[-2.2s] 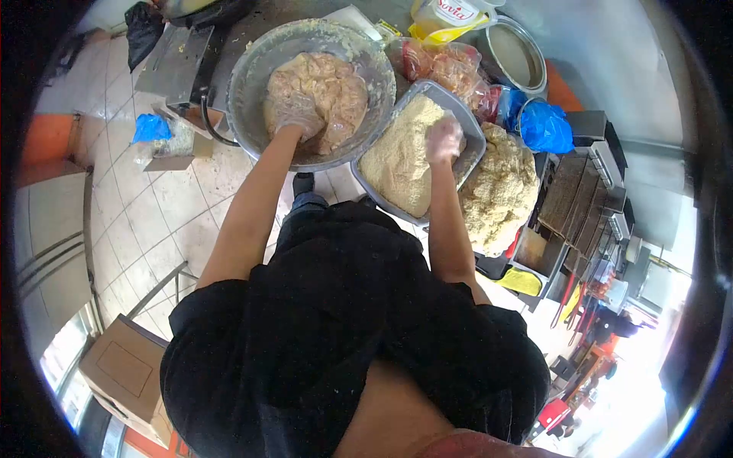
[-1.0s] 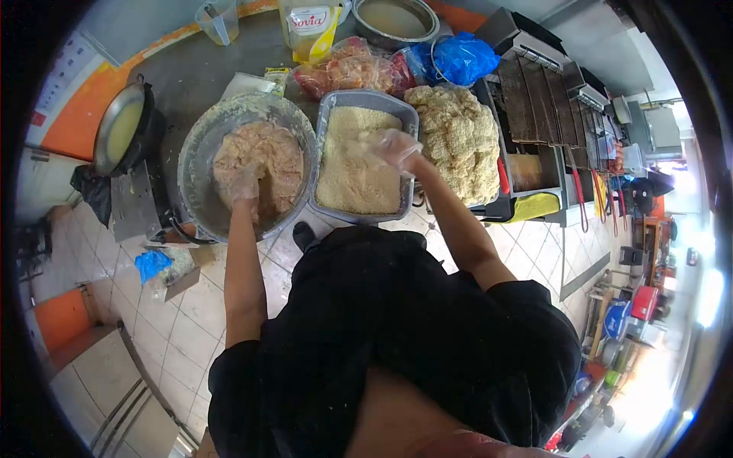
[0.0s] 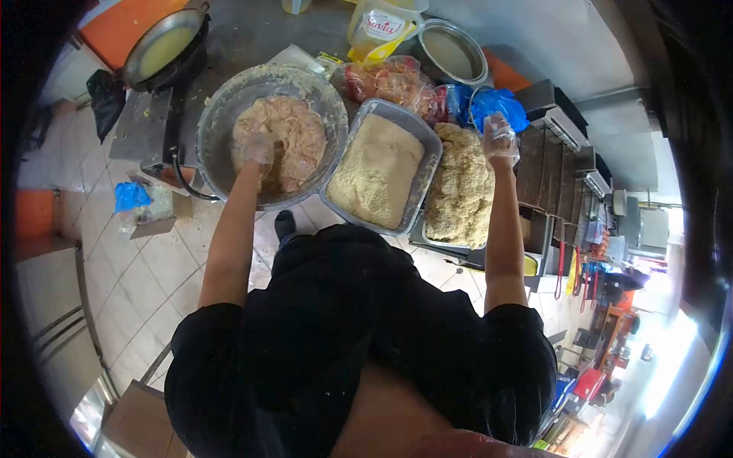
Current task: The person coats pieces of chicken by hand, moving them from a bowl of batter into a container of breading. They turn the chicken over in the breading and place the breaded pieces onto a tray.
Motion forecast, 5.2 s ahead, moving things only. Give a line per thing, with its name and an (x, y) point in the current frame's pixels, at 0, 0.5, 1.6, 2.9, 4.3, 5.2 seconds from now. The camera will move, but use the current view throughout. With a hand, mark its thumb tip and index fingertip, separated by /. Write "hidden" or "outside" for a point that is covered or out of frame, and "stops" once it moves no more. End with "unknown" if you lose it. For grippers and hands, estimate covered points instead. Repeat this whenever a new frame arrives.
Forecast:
coated chicken piece: hidden (269, 126) (374, 164) hidden hidden hidden
left hand: (273, 135)/(260, 124) (278, 131)/(278, 113) (355, 134)/(352, 121) (286, 158)/(276, 146) stops
right hand: (487, 121)/(489, 119) (416, 159)/(418, 144) (387, 186)/(386, 146) (386, 145)/(383, 134) (383, 161)/(383, 149) (375, 170)/(368, 158)

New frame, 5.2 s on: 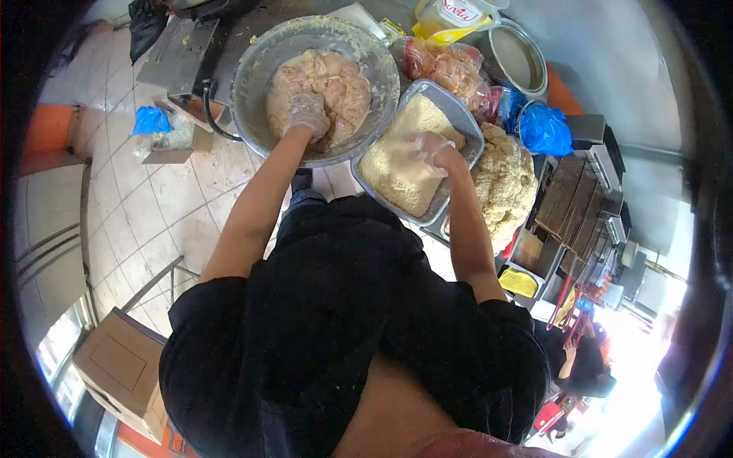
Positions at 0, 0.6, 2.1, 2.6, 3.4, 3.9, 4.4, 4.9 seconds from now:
coated chicken piece: hidden hidden hidden hidden hidden (435, 151) (499, 176) (513, 215)
left hand: (322, 114)/(318, 102) (322, 114)/(318, 101) (325, 117)/(318, 102) (343, 73)/(321, 73) (324, 99)/(316, 78) (310, 101)/(316, 88) (294, 118)/(303, 101) (298, 106)/(299, 99)
right hand: (412, 151)/(408, 137) (412, 126)/(424, 113) (413, 160)/(407, 147) (409, 125)/(420, 111) (422, 153)/(425, 151) (423, 164)/(425, 148) (499, 194)/(503, 181) (509, 216)/(514, 208)

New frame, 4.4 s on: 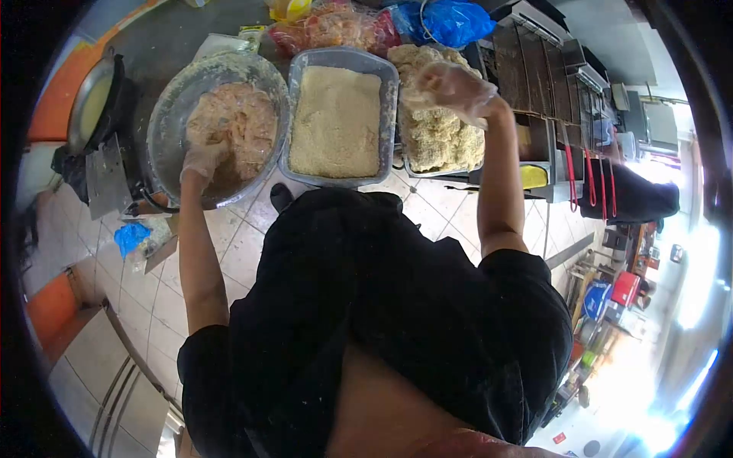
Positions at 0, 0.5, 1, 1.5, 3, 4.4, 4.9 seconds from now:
coated chicken piece: (419, 89) (466, 117) hidden hidden hidden hidden hidden
coated chicken piece: hidden hidden hidden (216, 143) (279, 83) hidden hidden
left hand: (218, 162)/(217, 143) (216, 150)/(215, 144) (210, 132)/(208, 129) (222, 151)/(217, 143) (288, 90)/(294, 82) (254, 147)/(243, 139) (257, 137)/(245, 139)
right hand: (431, 106)/(429, 92) (464, 121)/(464, 110) (398, 121)/(411, 117) (332, 123)/(331, 119) (390, 86)/(398, 63) (321, 110)/(322, 97) (318, 115)/(321, 126)

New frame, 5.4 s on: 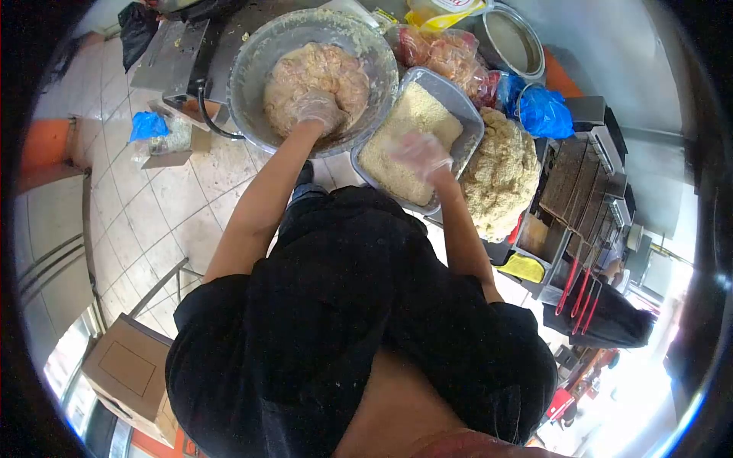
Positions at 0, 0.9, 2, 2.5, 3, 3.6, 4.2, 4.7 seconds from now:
right hand: (393, 159)/(396, 144) (394, 127)/(408, 101) (405, 114)/(415, 104) (439, 129)/(442, 120) (443, 141)/(436, 127) (421, 143)/(417, 132) (416, 108)/(430, 93) (408, 100)/(418, 93)

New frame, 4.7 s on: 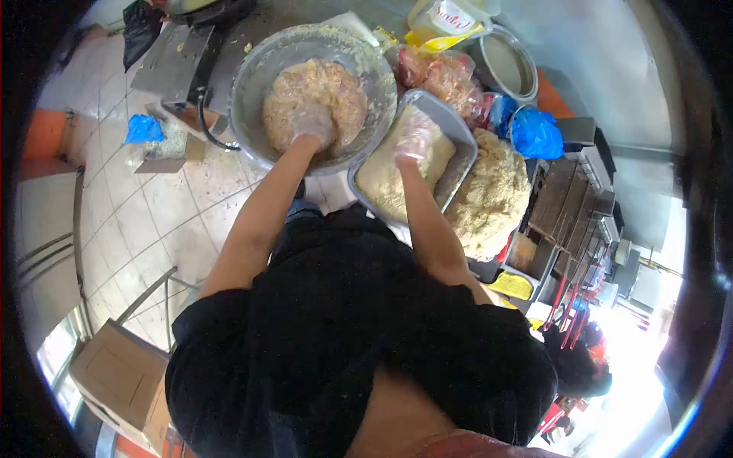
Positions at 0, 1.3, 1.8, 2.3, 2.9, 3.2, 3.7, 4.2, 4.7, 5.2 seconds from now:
coated chicken piece: hidden (475, 164) (527, 202) (510, 188) hidden hidden hidden hidden hidden hidden
battered chicken piece: hidden hidden hidden (307, 88) (297, 111) (306, 111) (310, 112) (326, 105) (409, 181) (404, 158)
left hand: (330, 128)/(324, 118) (326, 133)/(321, 119) (320, 131)/(315, 123) (312, 101)/(315, 92) (309, 121)/(299, 117) (309, 110)/(300, 104) (319, 112)/(307, 100) (338, 107)/(329, 87) (430, 179)/(429, 161) (383, 94)/(369, 76)
right hand: (405, 121)/(415, 114) (477, 174)/(492, 154) (527, 204)/(533, 196) (516, 184)/(522, 171) (390, 186)/(402, 151) (398, 171)/(408, 152) (402, 165)/(409, 145) (382, 186)/(403, 150) (433, 167)/(438, 152) (428, 176)/(429, 151)

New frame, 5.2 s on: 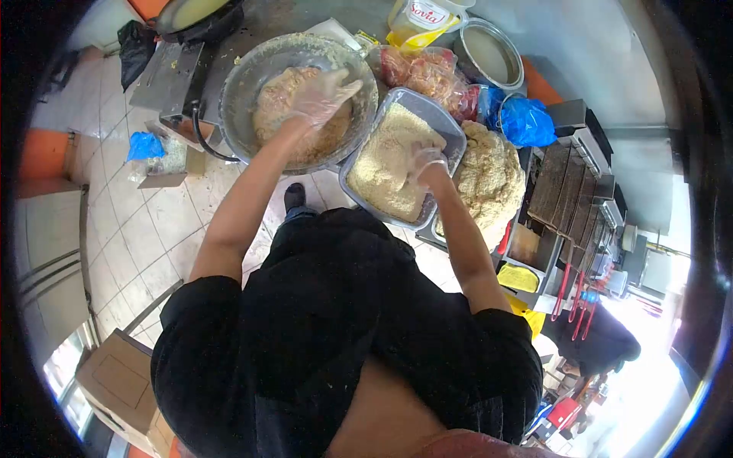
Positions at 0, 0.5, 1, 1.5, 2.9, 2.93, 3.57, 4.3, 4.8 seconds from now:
left hand: (360, 91)/(348, 75) (315, 130)/(297, 124) (312, 129)/(299, 124) (315, 121)/(299, 119) stops
right hand: (418, 171)/(417, 145) (408, 170)/(409, 133) (415, 159)/(411, 148) (410, 130)/(409, 122) (394, 170)/(404, 153) (395, 169)/(405, 151) (394, 136)/(408, 112) (431, 104)/(433, 97) (417, 110)/(409, 108)

